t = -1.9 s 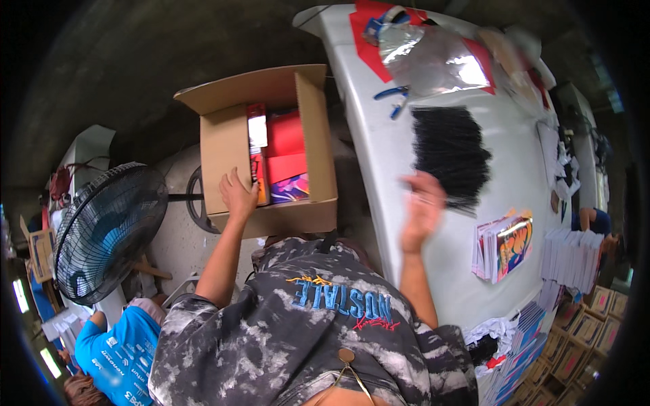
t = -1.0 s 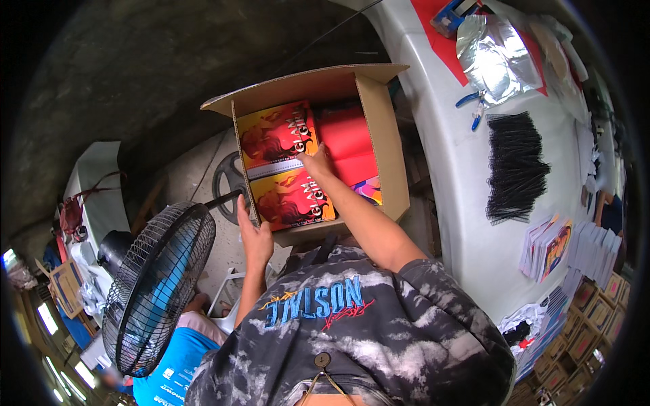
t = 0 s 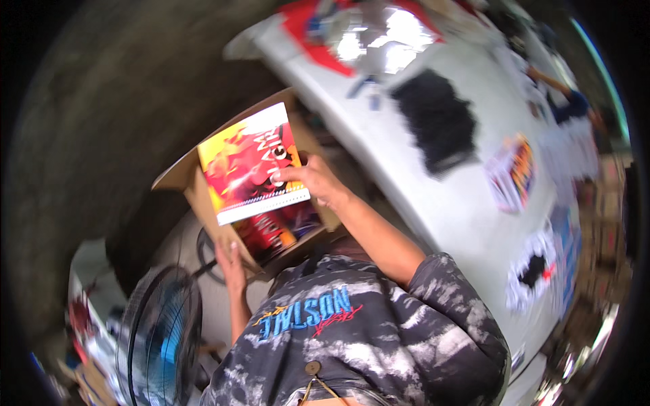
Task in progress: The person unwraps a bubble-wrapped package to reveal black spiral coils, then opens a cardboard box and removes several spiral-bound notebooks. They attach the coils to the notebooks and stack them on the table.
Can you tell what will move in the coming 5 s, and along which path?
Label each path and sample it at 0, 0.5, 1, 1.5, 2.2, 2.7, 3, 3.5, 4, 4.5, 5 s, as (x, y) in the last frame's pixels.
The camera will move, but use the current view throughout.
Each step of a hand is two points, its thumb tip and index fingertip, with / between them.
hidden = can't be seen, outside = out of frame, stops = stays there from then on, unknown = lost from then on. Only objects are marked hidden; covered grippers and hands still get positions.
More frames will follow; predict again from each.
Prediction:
open cardboard box: (249, 203) (148, 229) (148, 229) (148, 229) (214, 213) (246, 200) stops
stack of Glam Girl notebooks: (252, 164) (500, 231) (502, 126) (491, 135) stops
stack of Glam Girl notebooks: hidden hidden hidden hidden (230, 230) (263, 224) (264, 228) (261, 230) (260, 230) (257, 234) (252, 230)
left hand: (233, 245)/(217, 237) (395, 131)/(402, 138) (447, 85)/(438, 95) (254, 105)/(254, 88) (222, 272)/(187, 263) (256, 264)/(218, 269) (257, 267)/(220, 270) (255, 267)/(220, 272) (254, 267)/(217, 272) (252, 268)/(217, 270) (241, 266)/(216, 265)
right hand: (277, 176)/(274, 166) (487, 223)/(482, 203) (496, 146)/(488, 140) (533, 163)/(511, 158) (230, 244)/(243, 218) (259, 236)/(272, 212) (257, 245)/(264, 226) (255, 250)/(265, 224) (259, 252)/(259, 213) (254, 254)/(255, 219) (249, 248)/(258, 231)

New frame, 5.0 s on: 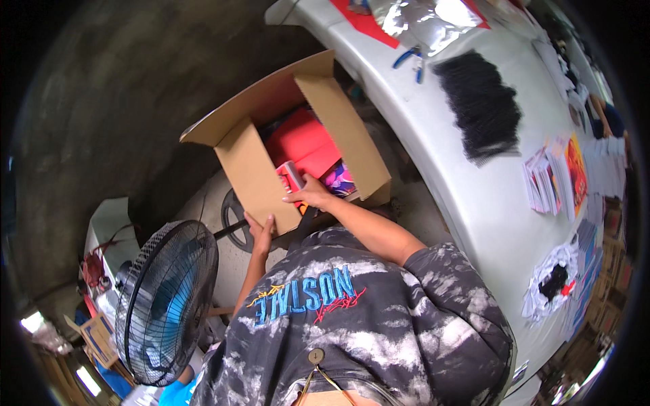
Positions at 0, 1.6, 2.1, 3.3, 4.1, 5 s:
open cardboard box: (292, 145) (263, 111) stops
stack of Glam Girl notebooks: (291, 181) (449, 166) (518, 126) stops
blue-handled pliers: (411, 62) (411, 62) outside hidden hidden (568, 60)
left hand: (272, 215)/(245, 210) (380, 117)/(370, 92) outside (89, 251)/(77, 248) (101, 284)/(102, 269) unknown
right hand: (285, 199)/(296, 182) (483, 191)/(497, 195) (506, 210)/(517, 204) (322, 106)/(311, 93) (401, 166)/(411, 131) (531, 251)/(534, 250)

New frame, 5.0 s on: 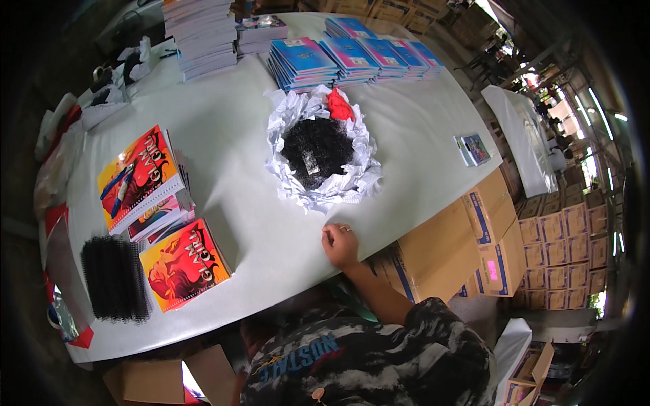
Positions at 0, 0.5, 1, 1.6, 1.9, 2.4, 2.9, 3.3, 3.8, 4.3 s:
right hand: (325, 235)/(325, 232) (296, 244)/(289, 237) (284, 246)/(275, 242) (285, 279)/(278, 280) (297, 276)/(281, 268) (295, 272)/(279, 267) (276, 266)/(267, 258) (272, 266)/(264, 260) (235, 210)/(231, 187) (213, 206)/(198, 178)

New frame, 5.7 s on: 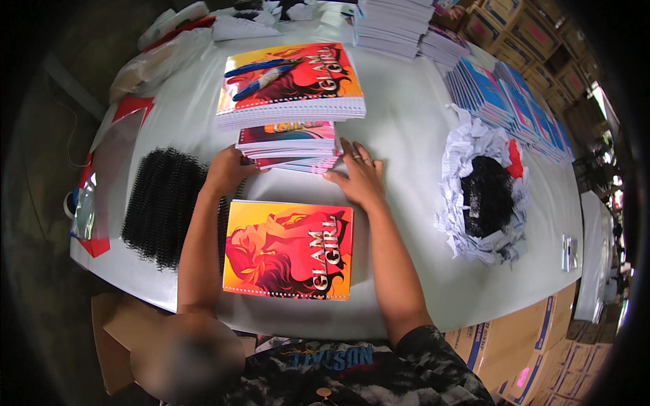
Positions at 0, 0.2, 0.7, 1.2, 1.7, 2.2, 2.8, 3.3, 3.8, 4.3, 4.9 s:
stack of Glam Girl notebooks: (288, 250) (288, 250) (288, 250) (288, 250) (288, 250) (288, 250) (280, 233) (297, 214) (289, 220) stops
pile of black spiral coils: (165, 207) (165, 207) (165, 207) (165, 207) (165, 207) (163, 215) (137, 220) (137, 307) stops
Glam Girl notebook: hidden hidden hidden hidden hidden hidden hidden (299, 216) (322, 295) (331, 256) (317, 276)
left hand: (259, 169)/(246, 161) (262, 165)/(244, 165) (261, 166)/(246, 169) (255, 183)/(242, 184) (261, 163)/(253, 143) (229, 225)/(224, 199) (169, 235)/(172, 211) (248, 249)/(257, 225) (278, 287)/(272, 269) (274, 260)/(278, 235) (209, 223)/(198, 219)
right hand: (325, 175)/(340, 144) (327, 170)/(339, 148) (331, 179)/(338, 160) (332, 195)/(337, 172) (342, 169)/(345, 151) (370, 265)/(376, 202) (304, 267)/(293, 248) (328, 246)/(320, 232) (350, 309)/(360, 291) (362, 269)/(360, 253) (353, 293)/(351, 275)

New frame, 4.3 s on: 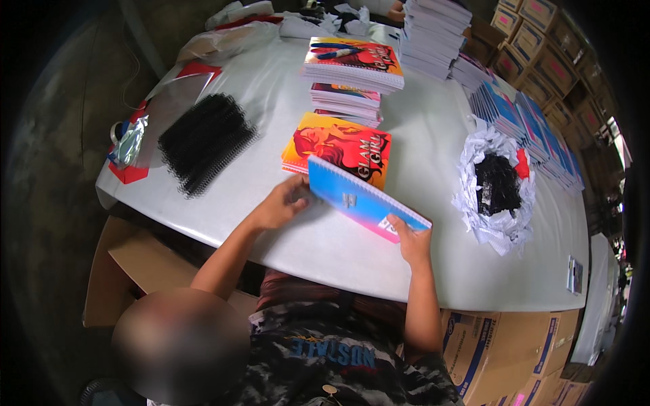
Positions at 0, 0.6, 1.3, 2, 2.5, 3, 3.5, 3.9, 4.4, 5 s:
Glam Girl notebook: (364, 201) (351, 211) (356, 214) (358, 211) (357, 213) (355, 218) (352, 219) (348, 224) (330, 245) (330, 253)
black spiral coil: hidden (251, 162) (291, 201) (267, 189) (255, 206) (265, 185) (260, 180) (264, 180) (260, 197) (285, 216)
left hand: (310, 205)/(318, 183) (255, 169)/(245, 164) (292, 209)/(304, 183) (293, 167)/(289, 190) (288, 157)/(282, 189) (294, 191)/(299, 170) (290, 184)/(295, 170) (289, 197)/(294, 183) (298, 224)/(251, 159) (314, 270)/(302, 203)
right hand: (389, 215)/(389, 203) (381, 231)/(381, 214) (387, 227)/(387, 210) (388, 230)/(388, 213) (386, 232)/(385, 215) (383, 236)/(381, 220) (377, 238)/(374, 222) (373, 240)/(371, 222) (359, 255)/(352, 236) (350, 261)/(347, 242)

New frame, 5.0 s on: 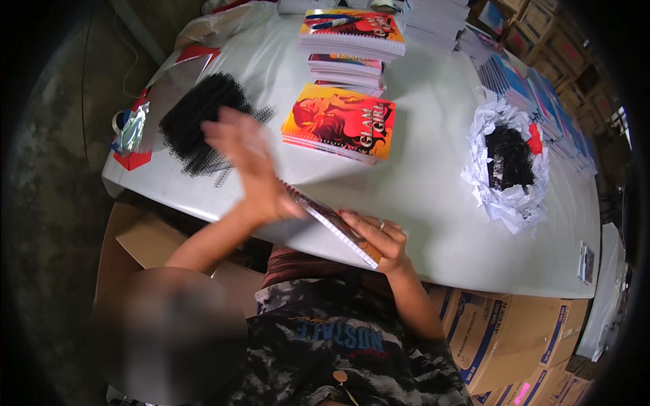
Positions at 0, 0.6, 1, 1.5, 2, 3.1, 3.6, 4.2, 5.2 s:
Glam Girl notebook: (330, 223) (333, 210) (322, 185) (328, 180) (391, 247) (428, 211) (427, 197) stops
black spiral coil: (281, 185) (299, 178) (314, 175) (337, 178) (437, 224) (446, 180) (436, 167) stops
Glam Girl notebook: hidden hidden hidden hidden hidden (350, 116) (348, 207) (363, 202) (362, 206)
black spiral coil: hidden hidden hidden hidden hidden hidden hidden (290, 198) (258, 171)
left hand: (318, 243)/(302, 174) (325, 241)/(298, 167) (340, 272)/(349, 221) (361, 279)/(365, 221) (383, 183)/(388, 179) (375, 148)/(384, 117) (269, 173)/(274, 168) (283, 189)/(308, 152) (287, 149)/(281, 171)
right hand: (354, 233)/(350, 213) (345, 226)/(344, 205) (345, 221)/(347, 196) (342, 227)/(354, 197) (400, 193)/(400, 191) (412, 192)/(424, 165) (375, 237)/(380, 218) (395, 224)/(400, 208) (392, 227)/(392, 208)

